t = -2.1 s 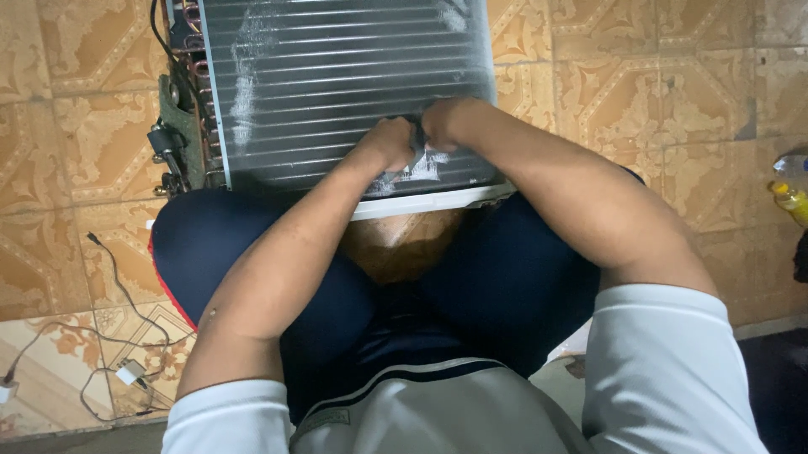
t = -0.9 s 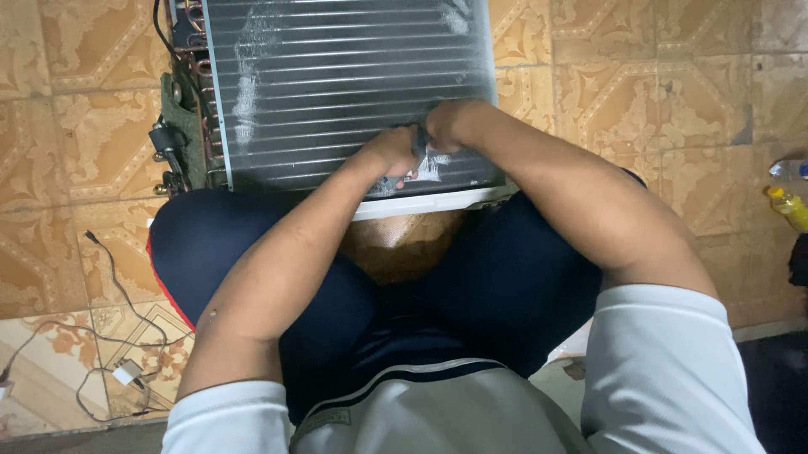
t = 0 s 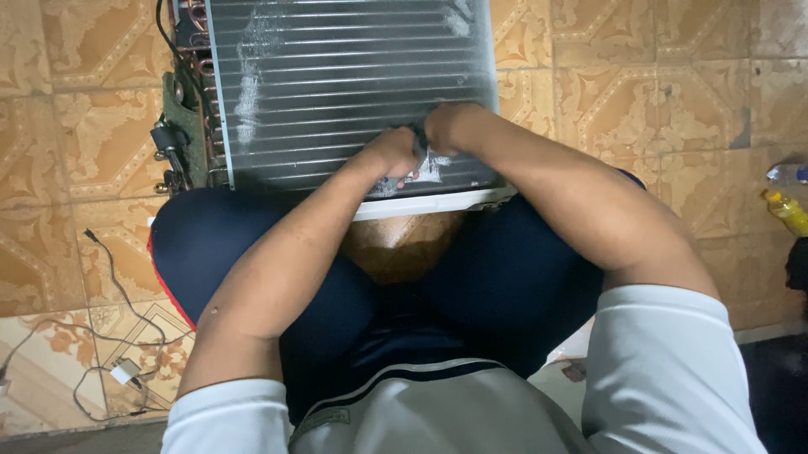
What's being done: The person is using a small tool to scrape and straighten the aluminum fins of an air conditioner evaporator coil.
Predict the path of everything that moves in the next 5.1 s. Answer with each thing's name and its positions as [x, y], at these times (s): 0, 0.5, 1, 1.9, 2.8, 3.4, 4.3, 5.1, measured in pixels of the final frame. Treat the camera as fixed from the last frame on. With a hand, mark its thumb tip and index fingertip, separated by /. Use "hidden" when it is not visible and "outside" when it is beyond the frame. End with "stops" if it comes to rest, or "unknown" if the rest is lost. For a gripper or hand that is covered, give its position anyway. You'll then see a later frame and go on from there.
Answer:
gray metal scraper: [415, 153] [415, 154] [416, 157] [414, 149] [415, 151] [417, 151] [412, 136] [413, 148]
left hand: [411, 161]/[413, 168] [413, 160]/[415, 158] [421, 159]/[423, 153] [412, 162]/[416, 161] [409, 159]/[411, 158] [413, 160]/[414, 157] [413, 146]/[416, 145] [408, 161]/[412, 152]
right hand: [437, 143]/[456, 153] [442, 148]/[451, 157] [440, 147]/[447, 157] [449, 143]/[455, 150] [443, 136]/[449, 146] [443, 137]/[451, 149] [444, 121]/[445, 119] [447, 140]/[449, 146]

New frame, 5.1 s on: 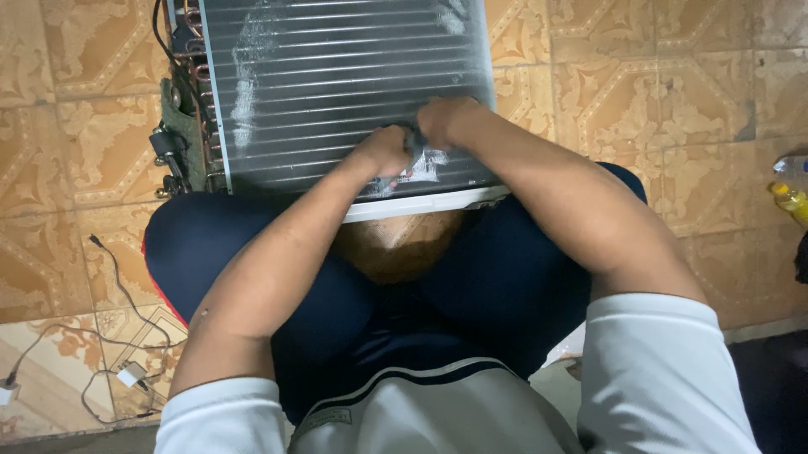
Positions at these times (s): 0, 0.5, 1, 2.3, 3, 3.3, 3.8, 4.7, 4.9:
gray metal scraper: [410, 149] [413, 148] [415, 147] [409, 136] [363, 148] [368, 190] [364, 186] hidden hidden
gray metal scraper: [418, 135] [420, 135] [419, 134] [419, 129] [469, 132] [477, 137] [466, 130] [452, 164] [426, 203]
left hand: [405, 162]/[409, 152] [411, 165]/[411, 163] [409, 166]/[411, 165] [413, 152]/[414, 143] [346, 162]/[352, 164] [354, 194]/[369, 191] [350, 181]/[363, 183] [341, 199]/[368, 204] [338, 219]/[371, 217]
right hand: [444, 140]/[447, 146] [443, 137]/[445, 142] [442, 137]/[443, 145] [442, 134]/[446, 132] [468, 131]/[491, 135] [474, 138]/[483, 144] [466, 139]/[464, 126] [459, 170]/[460, 165] [433, 208]/[429, 203]

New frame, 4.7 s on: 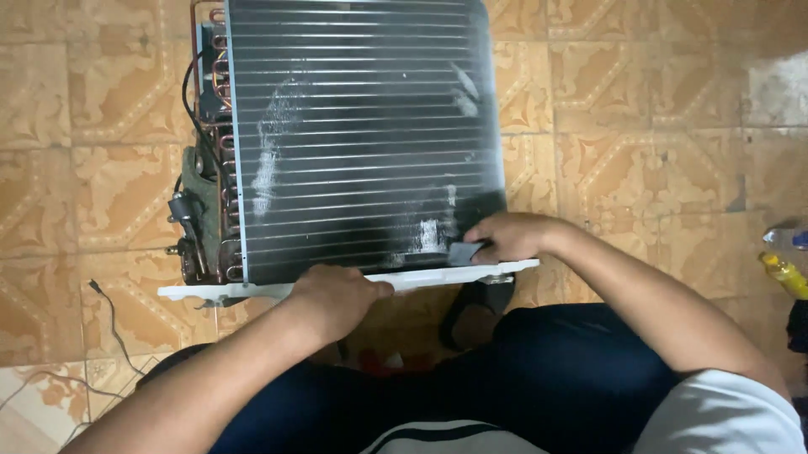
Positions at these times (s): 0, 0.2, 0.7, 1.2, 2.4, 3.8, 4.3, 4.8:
gray metal scraper: hidden hidden [378, 295] [372, 294] [360, 340] [401, 281] [395, 258] [395, 242]
gray metal scraper: [466, 253] [438, 286] [407, 308] [416, 316] [418, 331] [453, 257] [465, 239] [470, 229]
left hand: [356, 292]/[382, 294] [353, 317]/[385, 310] [361, 308]/[380, 295] [350, 311]/[364, 291] [358, 338]/[356, 325] [377, 288]/[386, 278] [370, 278]/[382, 260] [358, 283]/[374, 244]
right hand: [474, 262]/[473, 253] [444, 294]/[440, 284] [422, 314]/[413, 304] [424, 321]/[419, 312] [429, 334]/[422, 325] [466, 283]/[454, 246] [496, 268]/[482, 252] [490, 259]/[491, 222]

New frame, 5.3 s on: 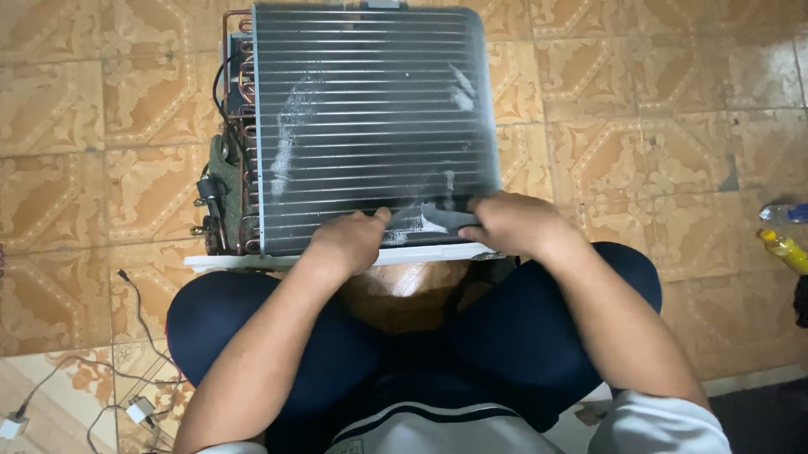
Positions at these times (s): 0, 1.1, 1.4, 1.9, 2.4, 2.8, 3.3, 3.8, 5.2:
gray metal scraper: [399, 219] [409, 205] [413, 203] [416, 202] [415, 205] [419, 211] stops
gray metal scraper: [449, 221] [453, 198] [445, 195] [451, 183] [443, 189] [447, 185] [454, 184] [456, 184] [459, 168]
left hand: [364, 238]/[377, 214] [395, 221]/[393, 210] [399, 212]/[397, 202] [399, 214]/[399, 205] [397, 215]/[397, 203] [397, 220]/[401, 210] stops
right hand: [464, 236]/[479, 225] [479, 208]/[467, 196] [455, 205]/[453, 192] [454, 193]/[470, 191] [443, 202]/[455, 200] [453, 196]/[460, 187] [460, 193]/[476, 190] [462, 191]/[475, 190] [462, 176]/[478, 180]

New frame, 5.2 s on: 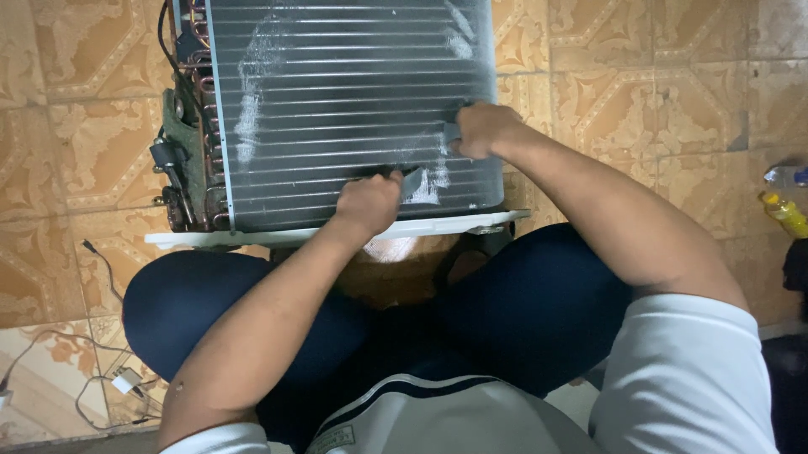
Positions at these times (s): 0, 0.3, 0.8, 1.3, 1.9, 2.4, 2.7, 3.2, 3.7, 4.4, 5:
gray metal scraper: [409, 184] [402, 164] [402, 170] [403, 171] [403, 169] [404, 169] [404, 170] [404, 171] [403, 172] [406, 177] [407, 180]
gray metal scraper: [453, 132] [447, 133] [430, 152] [428, 158] [427, 157] [423, 159] [421, 160] [423, 160] [421, 159] [417, 161] [425, 158]
left hand: [387, 197]/[391, 186] [392, 180]/[385, 169] [391, 182]/[385, 170] [389, 183]/[385, 171] [386, 186]/[385, 168] [385, 186]/[385, 172] [384, 188]/[385, 176] [400, 181]/[398, 173] [394, 183]/[393, 180] [404, 183]/[405, 178] [407, 183]/[409, 179]
right hand: [456, 141]/[474, 145] [451, 145]/[469, 151] [432, 167]/[447, 160] [431, 173]/[446, 163] [431, 167]/[451, 175] [430, 173]/[447, 181] [431, 171]/[445, 183] [428, 178]/[451, 189] [432, 172]/[443, 186] [425, 183]/[436, 181] [422, 181]/[439, 183]

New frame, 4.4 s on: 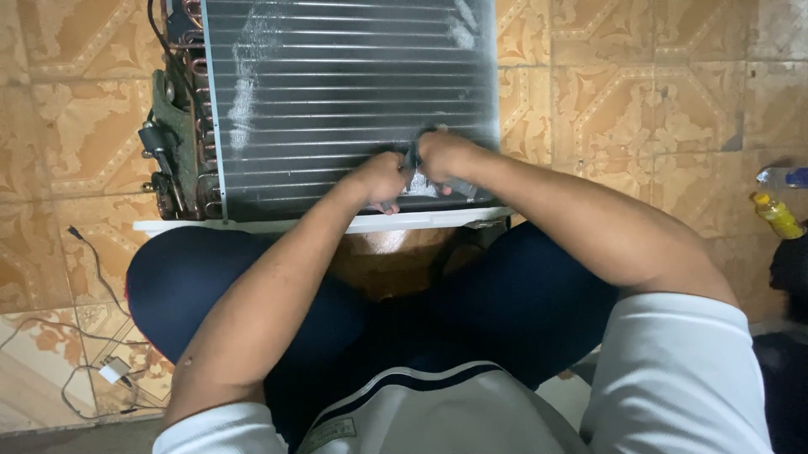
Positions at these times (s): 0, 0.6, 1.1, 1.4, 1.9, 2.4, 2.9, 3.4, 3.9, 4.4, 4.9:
gray metal scraper: [407, 169] [407, 172] [407, 173] [407, 170] [403, 147] [405, 162] [405, 168] [410, 171] [404, 162] [406, 167] [409, 168]
gray metal scraper: [418, 154] [426, 151] [426, 152] [426, 152] [428, 132] [428, 144] [425, 151] [427, 153] [424, 144] [424, 150] [423, 153]
left hand: [404, 175]/[405, 170] [407, 175]/[409, 171] [408, 175]/[416, 173] [408, 175]/[415, 173] [399, 154]/[409, 153] [398, 171]/[402, 166] [400, 175]/[400, 171] [408, 175]/[415, 169] [395, 173]/[398, 166] [399, 176]/[400, 172] [400, 176]/[401, 174]
right hand: [425, 176]/[436, 174] [422, 174]/[440, 177] [424, 168]/[434, 169] [426, 167]/[435, 172] [424, 149]/[436, 150] [434, 160]/[447, 170] [429, 166]/[439, 174] [426, 170]/[438, 178] [432, 159]/[449, 172] [431, 166]/[445, 176] [434, 168]/[443, 181]

